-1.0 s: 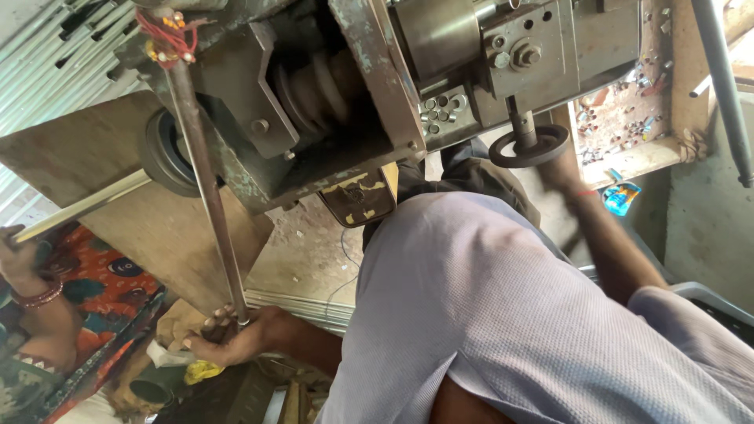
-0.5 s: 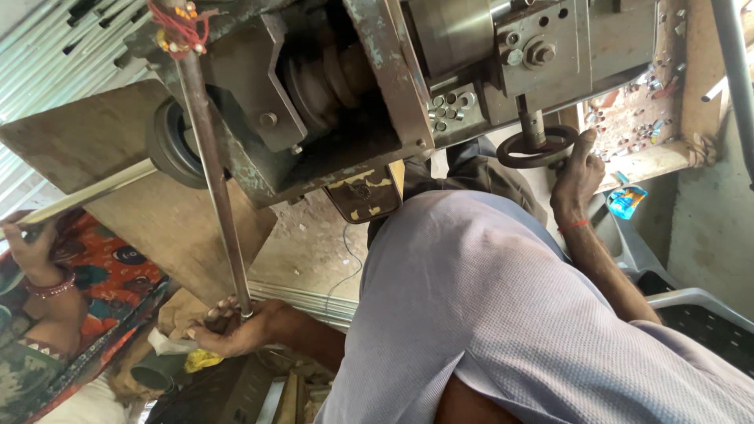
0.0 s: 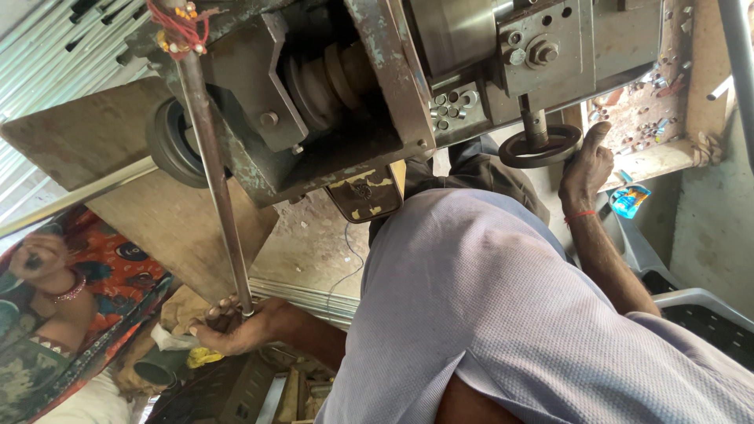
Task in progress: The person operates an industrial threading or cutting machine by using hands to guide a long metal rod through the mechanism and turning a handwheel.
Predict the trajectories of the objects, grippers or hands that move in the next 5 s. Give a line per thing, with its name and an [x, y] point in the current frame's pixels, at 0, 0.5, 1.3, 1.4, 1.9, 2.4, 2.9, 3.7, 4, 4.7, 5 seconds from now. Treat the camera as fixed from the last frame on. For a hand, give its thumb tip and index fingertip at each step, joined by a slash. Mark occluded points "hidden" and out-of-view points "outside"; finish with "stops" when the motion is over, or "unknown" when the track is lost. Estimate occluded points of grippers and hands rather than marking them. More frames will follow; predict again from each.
long shiny steel lever: [217, 180] [217, 181] [206, 183] [211, 180] [231, 171] [222, 177] [216, 182] [244, 234] [253, 236] [253, 227] [258, 229]
dark grey lever handle: [742, 65] [742, 65] [742, 65] [742, 65] [742, 65] [742, 65] [742, 65] outside outside outside hidden
dark metal handwheel: [540, 146] [539, 147] [529, 148] [529, 149] [529, 146] [530, 145] [529, 150] [522, 220] stops
left hand: [194, 335]/[198, 314] [195, 336]/[196, 314] [225, 300]/[191, 335] [232, 304]/[204, 336] [249, 313]/[247, 300] [252, 302]/[214, 338] [236, 308]/[210, 334] [281, 344]/[258, 364] [277, 357]/[280, 329] [283, 336]/[296, 317] [284, 335]/[292, 321]
right hand: [606, 125]/[572, 164] [614, 116]/[583, 160] [504, 175]/[501, 170] [517, 155]/[510, 151] [506, 155]/[506, 148] [515, 154]/[514, 145] [521, 163]/[530, 161] outside outside outside outside

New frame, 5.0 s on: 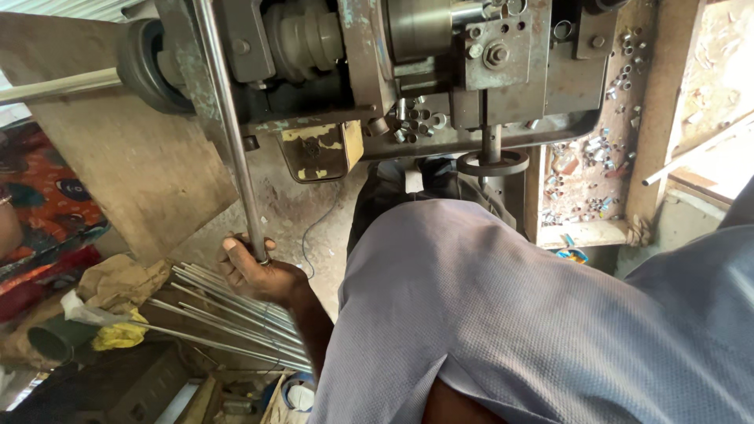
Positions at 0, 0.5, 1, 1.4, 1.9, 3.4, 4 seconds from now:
long shiny steel lever: [231, 121] [233, 120] [235, 117] [234, 111] [230, 109] [230, 133] [216, 137]
dark grey lever handle: hidden hidden hidden [695, 78] [679, 128] hidden [604, 131]
left hand: [224, 244]/[237, 238] [232, 234]/[245, 228] [261, 229]/[253, 222] [260, 226]/[254, 219] [255, 231]/[249, 222] [221, 197]/[222, 192] [214, 217]/[217, 214]
right hand: [725, 24]/[729, 49] [716, 29]/[722, 55] [708, 48]/[717, 75] [681, 83]/[696, 108] [664, 100]/[674, 114] [511, 54]/[524, 37] [473, 20]/outside

